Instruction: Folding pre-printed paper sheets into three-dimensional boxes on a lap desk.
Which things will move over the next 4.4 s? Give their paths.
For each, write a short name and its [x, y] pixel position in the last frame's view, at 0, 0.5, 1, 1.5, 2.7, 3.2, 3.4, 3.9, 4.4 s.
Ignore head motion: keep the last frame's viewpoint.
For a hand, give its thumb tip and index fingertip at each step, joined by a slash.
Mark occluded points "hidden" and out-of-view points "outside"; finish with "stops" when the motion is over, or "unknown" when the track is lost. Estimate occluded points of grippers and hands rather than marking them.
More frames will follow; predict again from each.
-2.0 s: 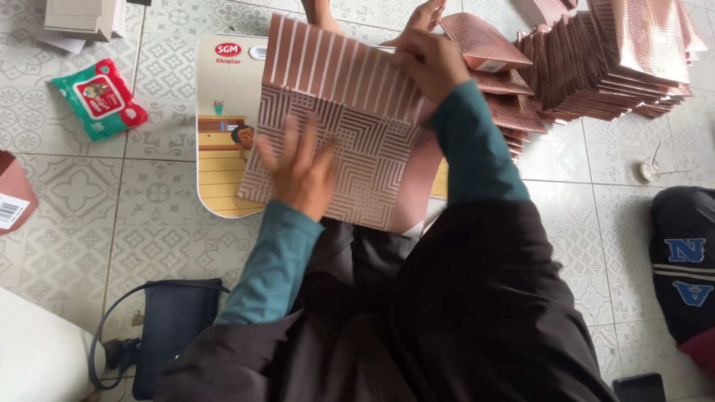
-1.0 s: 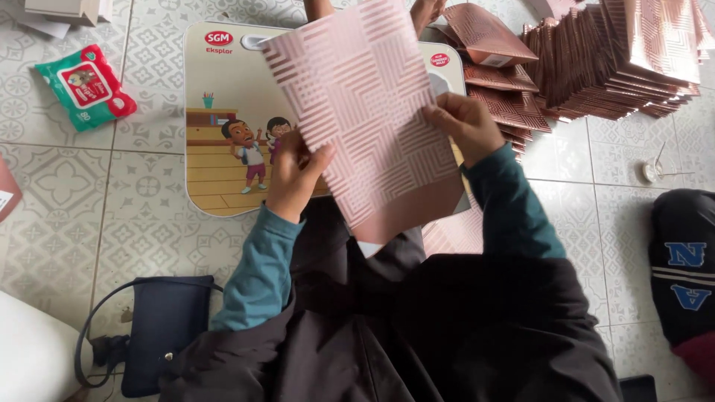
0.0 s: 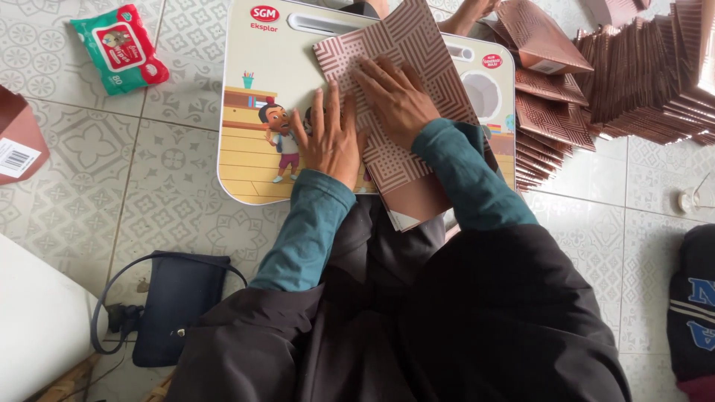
rose-gold patterned paper bag sheet: [406, 114] [405, 119] [403, 122] [405, 123] [409, 122] [416, 125] [411, 124] stops
left hand: [352, 129]/[346, 94] [364, 136]/[347, 106] [368, 136]/[348, 99] [365, 139]/[349, 102] [354, 136]/[346, 108] [357, 137]/[345, 100] [359, 135]/[343, 101] [367, 145]/[346, 99] [368, 148]/[348, 97]
right hand: [373, 103]/[357, 71] [365, 95]/[351, 64] [363, 93]/[351, 66] [370, 95]/[359, 68] [369, 99]/[351, 65] [361, 87]/[347, 58] [358, 94]/[351, 61] [358, 91]/[353, 63] [364, 96]/[358, 73]

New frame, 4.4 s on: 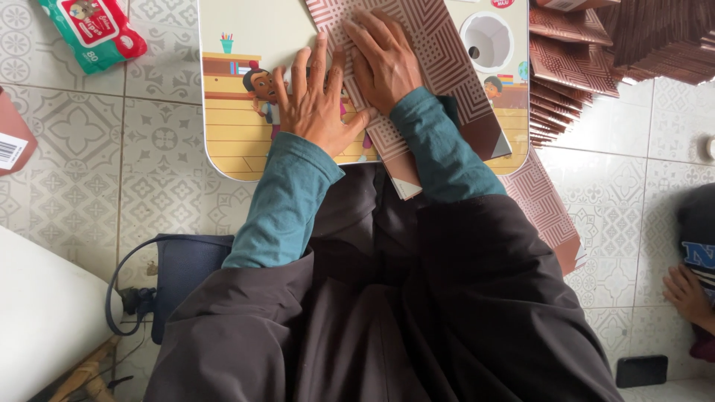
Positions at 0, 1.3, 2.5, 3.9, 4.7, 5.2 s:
rose-gold patterned paper bag sheet: [407, 80] [405, 76] [409, 85] [391, 79] [388, 82] [387, 85]
left hand: [364, 109]/[338, 51] [368, 130]/[358, 57] [422, 88]/[409, 39] [414, 82]/[409, 29] [407, 84]/[412, 30] [408, 80]/[420, 35]
right hand: [355, 48]/[347, 19] [384, 121]/[378, 87] [422, 193]/[422, 178] [396, 23]/outside [418, 64]/[416, 29] [454, 150]/[457, 120]

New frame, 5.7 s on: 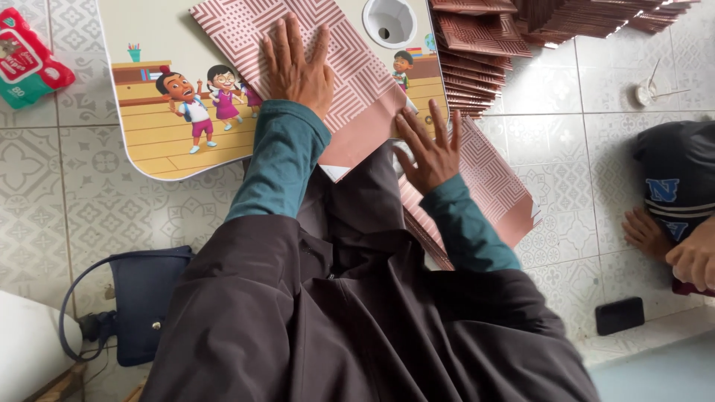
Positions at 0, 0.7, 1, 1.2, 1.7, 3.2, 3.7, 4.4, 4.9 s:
rose-gold patterned paper bag sheet: [306, 69] [404, 293] [389, 269] [379, 266] [375, 255] [389, 243] [388, 225] [400, 222] [393, 228]
left hand: [325, 63]/[323, 20] [386, 397]/[418, 289] [388, 373]/[416, 298] [377, 332]/[389, 273] [349, 261]/[351, 218] [347, 269]/[356, 257] [356, 276]/[351, 261] [356, 249]/[354, 255] [364, 258]/[361, 261]
right hand: [392, 142]/[394, 114] [444, 258]/[430, 249] [418, 285]/[401, 240] [382, 392]/[379, 259] [385, 303]/[425, 267] [435, 254]/[394, 203] [396, 272]/[399, 239] [403, 265]/[401, 252] [376, 263]/[380, 264]

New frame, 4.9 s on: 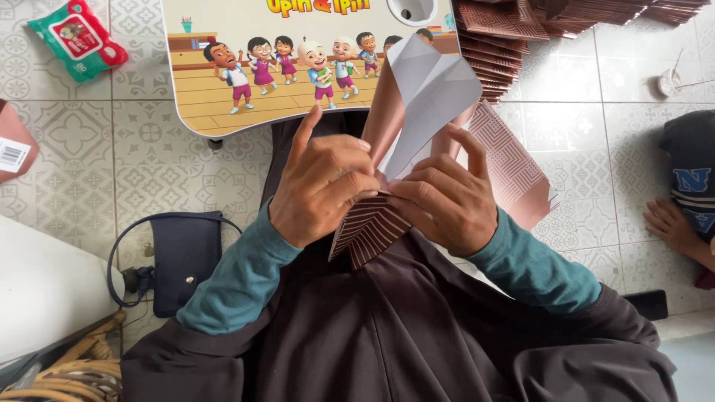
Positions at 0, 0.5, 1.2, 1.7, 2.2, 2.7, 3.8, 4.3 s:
rose-gold patterned paper bag sheet: [404, 156] [411, 155] [404, 144] [414, 150] [417, 129] [419, 130] [414, 131] [418, 139]
left hand: [379, 183]/[376, 183] [374, 186]/[382, 184] [342, 161]/[348, 159] [349, 165]/[353, 161] [416, 185]/[423, 155] [429, 185]/[431, 171] [417, 189]/[423, 182] [433, 199]/[440, 192]
right hand: [389, 194]/[393, 190] [407, 185]/[399, 183] [448, 175]/[452, 185] [437, 201]/[428, 155] [438, 174]/[452, 163] [452, 199]/[456, 150] [447, 189]/[475, 158] [460, 213]/[491, 174]

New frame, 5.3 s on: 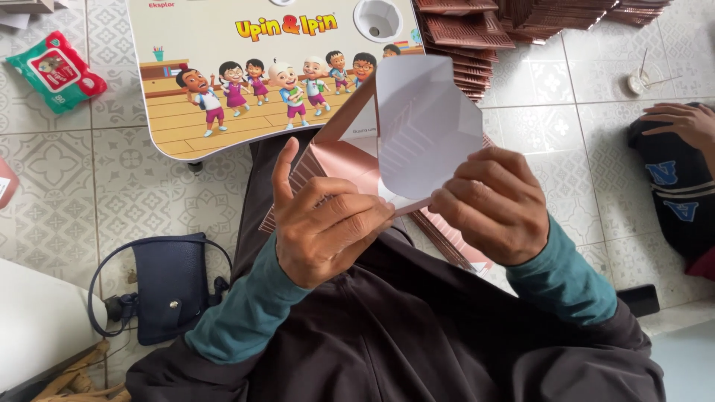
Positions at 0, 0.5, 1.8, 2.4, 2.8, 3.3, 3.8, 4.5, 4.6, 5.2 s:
rose-gold patterned paper bag sheet: [382, 151] [389, 213] [398, 221] [393, 195] [394, 162] [440, 168] [435, 153] [426, 143] [429, 142] [436, 144]
left hand: [388, 209]/[391, 206] [348, 195]/[369, 162] [358, 192]/[372, 179] [306, 123]/[312, 66] [414, 227]/[386, 210] [406, 230]/[391, 221] [390, 151]/[408, 155] [408, 188]/[401, 184] [409, 192]/[396, 191] [414, 186]/[416, 190]
right hand: [426, 198]/[435, 200] [421, 250]/[426, 210] [389, 176]/[397, 172] [428, 104]/[424, 103] [439, 115]/[437, 79] [458, 243]/[421, 234] [469, 185]/[439, 152] [427, 209]/[429, 194] [426, 207]/[429, 195] [425, 192]/[424, 193]

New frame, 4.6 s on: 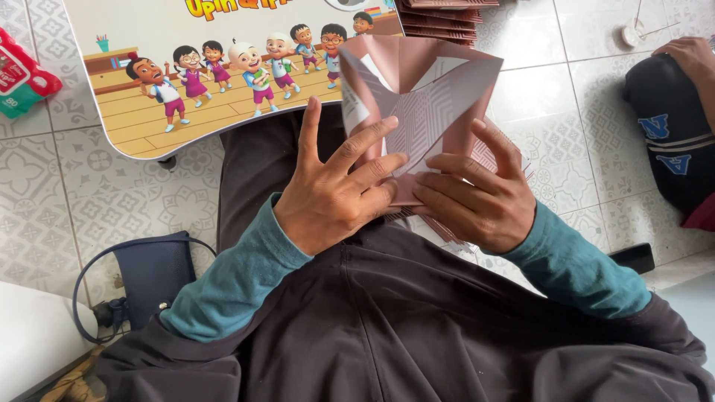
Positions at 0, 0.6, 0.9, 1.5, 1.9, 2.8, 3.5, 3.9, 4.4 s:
rose-gold patterned paper bag sheet: [416, 128] [423, 131] [411, 126] [401, 137] [394, 122] [395, 126] [412, 191] [412, 200] [416, 198]
left hand: [397, 184]/[383, 184] [401, 179]/[404, 184] [392, 173]/[394, 175] [381, 167]/[382, 174] [407, 187]/[402, 185] [404, 194]/[401, 174] [374, 161]/[384, 134] [372, 167]/[386, 157] [373, 167]/[388, 158]
right hand: [417, 198]/[418, 185] [414, 183]/[412, 185] [430, 189]/[427, 191] [430, 193]/[429, 168] [427, 183]/[435, 173] [437, 198]/[428, 184] [426, 168]/[439, 128] [420, 157]/[417, 121] [421, 151]/[424, 137]

